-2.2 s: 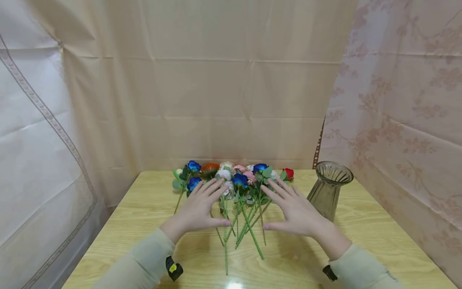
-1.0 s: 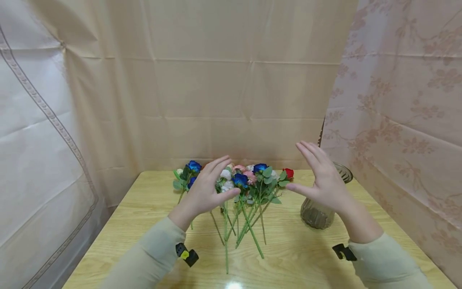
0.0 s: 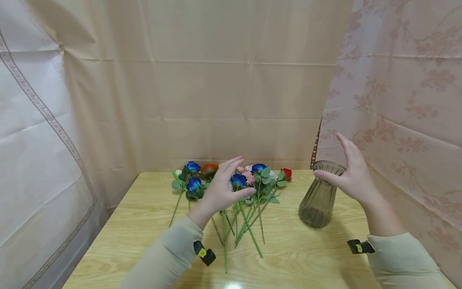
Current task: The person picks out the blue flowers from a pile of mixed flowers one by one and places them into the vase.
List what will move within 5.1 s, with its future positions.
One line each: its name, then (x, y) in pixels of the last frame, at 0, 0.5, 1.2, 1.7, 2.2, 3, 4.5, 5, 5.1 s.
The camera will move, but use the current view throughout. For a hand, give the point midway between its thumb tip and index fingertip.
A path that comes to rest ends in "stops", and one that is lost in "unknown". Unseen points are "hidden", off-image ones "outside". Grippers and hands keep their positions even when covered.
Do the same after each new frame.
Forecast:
ribbed smoky glass vase: (320, 197) (320, 197) (320, 197) (320, 197) (320, 197) (321, 195) (301, 200) stops
left hand: (251, 173) (260, 178) (265, 185) (267, 187) (270, 191) (270, 193) (253, 196) (248, 195) (246, 194)
right hand: (326, 152) (335, 159) (341, 168) (329, 179) (326, 185) (325, 186) (305, 191) stops

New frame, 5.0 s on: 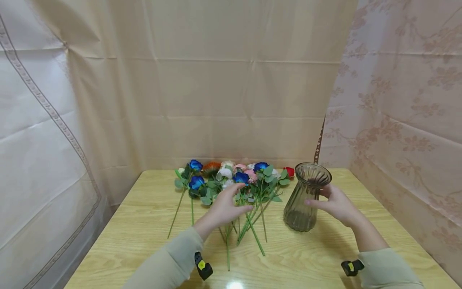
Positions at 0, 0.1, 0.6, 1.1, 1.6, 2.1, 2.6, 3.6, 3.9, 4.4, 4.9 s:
left hand: (250, 194) (249, 193) (243, 187) (247, 182) (255, 178) (259, 176) (261, 177) (262, 197) (263, 203) stops

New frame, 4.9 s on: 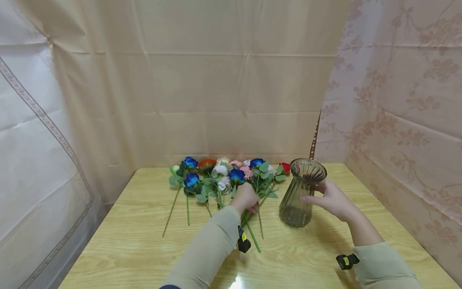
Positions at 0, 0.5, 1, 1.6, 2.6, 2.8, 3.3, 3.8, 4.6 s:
blue rose with leafy stem: (256, 164) (257, 163) (259, 154) (256, 147) (241, 137) (239, 134) (233, 133) (220, 133) (216, 136)
left hand: (258, 202) (260, 200) (259, 195) (253, 189) (242, 183) (239, 181) (232, 182) (224, 182) (219, 185)

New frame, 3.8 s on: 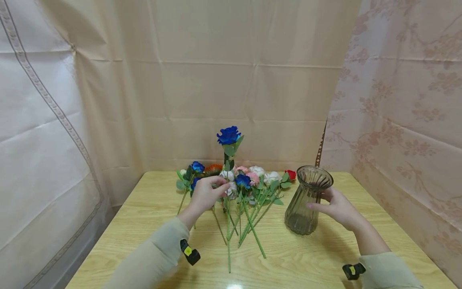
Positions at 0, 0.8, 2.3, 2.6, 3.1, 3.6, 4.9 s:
left hand: (231, 186) (226, 189) (229, 192) (228, 192) (227, 191) (227, 191) (236, 194)
right hand: (309, 193) (309, 193) (326, 177) (325, 173) (314, 167) (297, 167) (263, 175)

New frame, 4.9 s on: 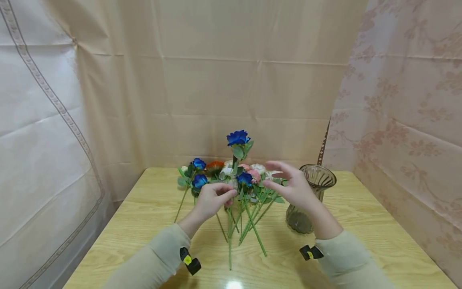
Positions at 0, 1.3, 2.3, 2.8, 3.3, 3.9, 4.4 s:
blue rose with leafy stem: (238, 140) (255, 143) (257, 143) (268, 134) (280, 123) (301, 109) (323, 101)
left hand: (237, 192) (253, 197) (253, 199) (246, 193) (244, 185) (248, 180) (250, 181)
right hand: (264, 173) (254, 182) (255, 185) (260, 178) (269, 168) (283, 155) (299, 146)

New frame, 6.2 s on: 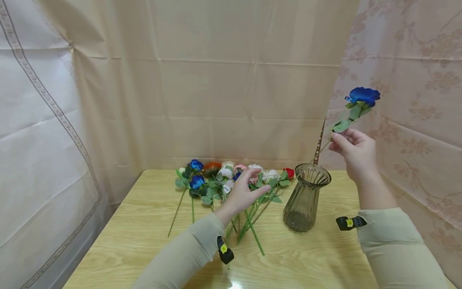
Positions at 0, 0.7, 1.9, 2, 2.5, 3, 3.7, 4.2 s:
blue rose with leafy stem: (362, 99) (383, 93) (368, 93) (365, 95) (347, 105) (331, 118) (313, 131) (301, 147)
left hand: (267, 177) (275, 174) (283, 177) (284, 177) (283, 181) (282, 186) (282, 191) (282, 192)
right hand: (332, 134) (347, 127) (342, 132) (341, 134) (331, 142) (319, 153) (311, 167) (310, 167)

